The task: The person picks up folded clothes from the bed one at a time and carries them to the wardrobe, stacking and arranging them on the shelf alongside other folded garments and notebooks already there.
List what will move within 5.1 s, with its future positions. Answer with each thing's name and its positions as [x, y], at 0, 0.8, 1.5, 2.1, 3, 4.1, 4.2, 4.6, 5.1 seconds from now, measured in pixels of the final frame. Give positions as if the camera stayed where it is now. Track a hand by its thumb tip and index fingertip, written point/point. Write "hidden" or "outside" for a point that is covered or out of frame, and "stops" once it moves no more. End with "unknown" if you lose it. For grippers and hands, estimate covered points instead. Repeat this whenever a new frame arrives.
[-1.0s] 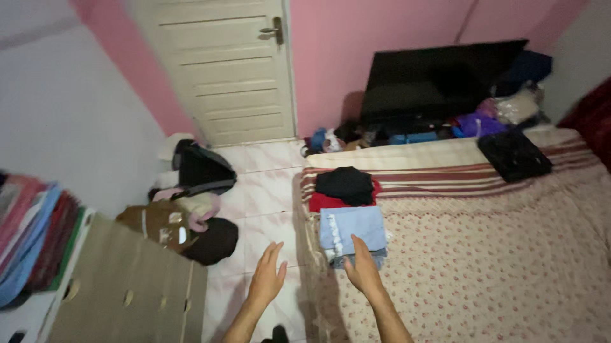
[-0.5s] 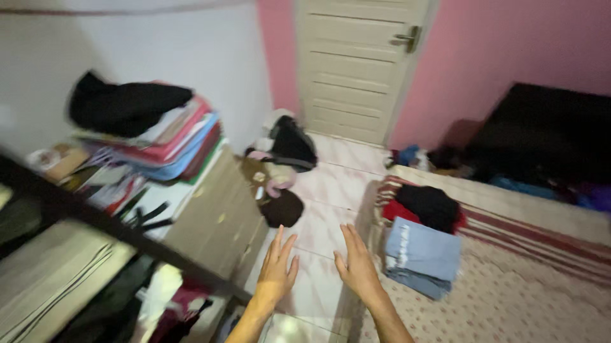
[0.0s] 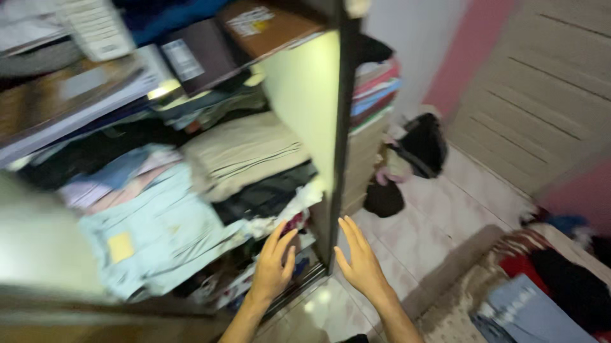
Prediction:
light blue folded denim shorts: [162, 233] [162, 233] [153, 233] [154, 238] [241, 249] [368, 278] [379, 278] [415, 285] outside
left hand: [294, 248]/[294, 229] [227, 244]/[214, 223] [141, 248]/[144, 232] [175, 286]/[175, 279] [207, 277]/[198, 260] [332, 265]/[327, 231] [348, 262]/[343, 226] [395, 263]/[408, 250] [468, 312]/[484, 308]
right hand: [336, 249]/[342, 219] [221, 225]/[216, 217] [213, 227]/[208, 220] [181, 225]/[176, 201] [280, 246]/[271, 210] [407, 307]/[438, 270] [418, 308]/[437, 270] [458, 323]/[464, 289] outside

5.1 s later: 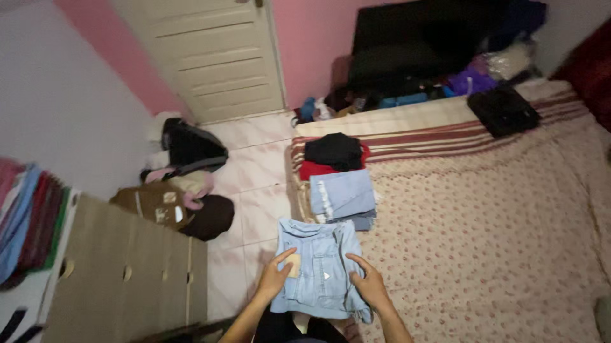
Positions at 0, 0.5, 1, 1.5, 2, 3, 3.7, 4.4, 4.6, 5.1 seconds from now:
light blue folded denim shorts: [320, 270] [342, 213] [342, 194] [340, 196] [340, 196] [340, 196] [340, 196] hidden hidden hidden
left hand: [292, 262]/[296, 246] [324, 204]/[329, 193] [326, 193]/[331, 178] [327, 211]/[337, 191] [309, 225]/[312, 202] [213, 297]/[194, 275] outside outside outside outside
right hand: [353, 276]/[349, 256] [376, 221]/[373, 206] [371, 182]/[367, 172] [338, 202]/[348, 179] [339, 203]/[348, 187] [246, 275]/[236, 239] outside outside outside outside

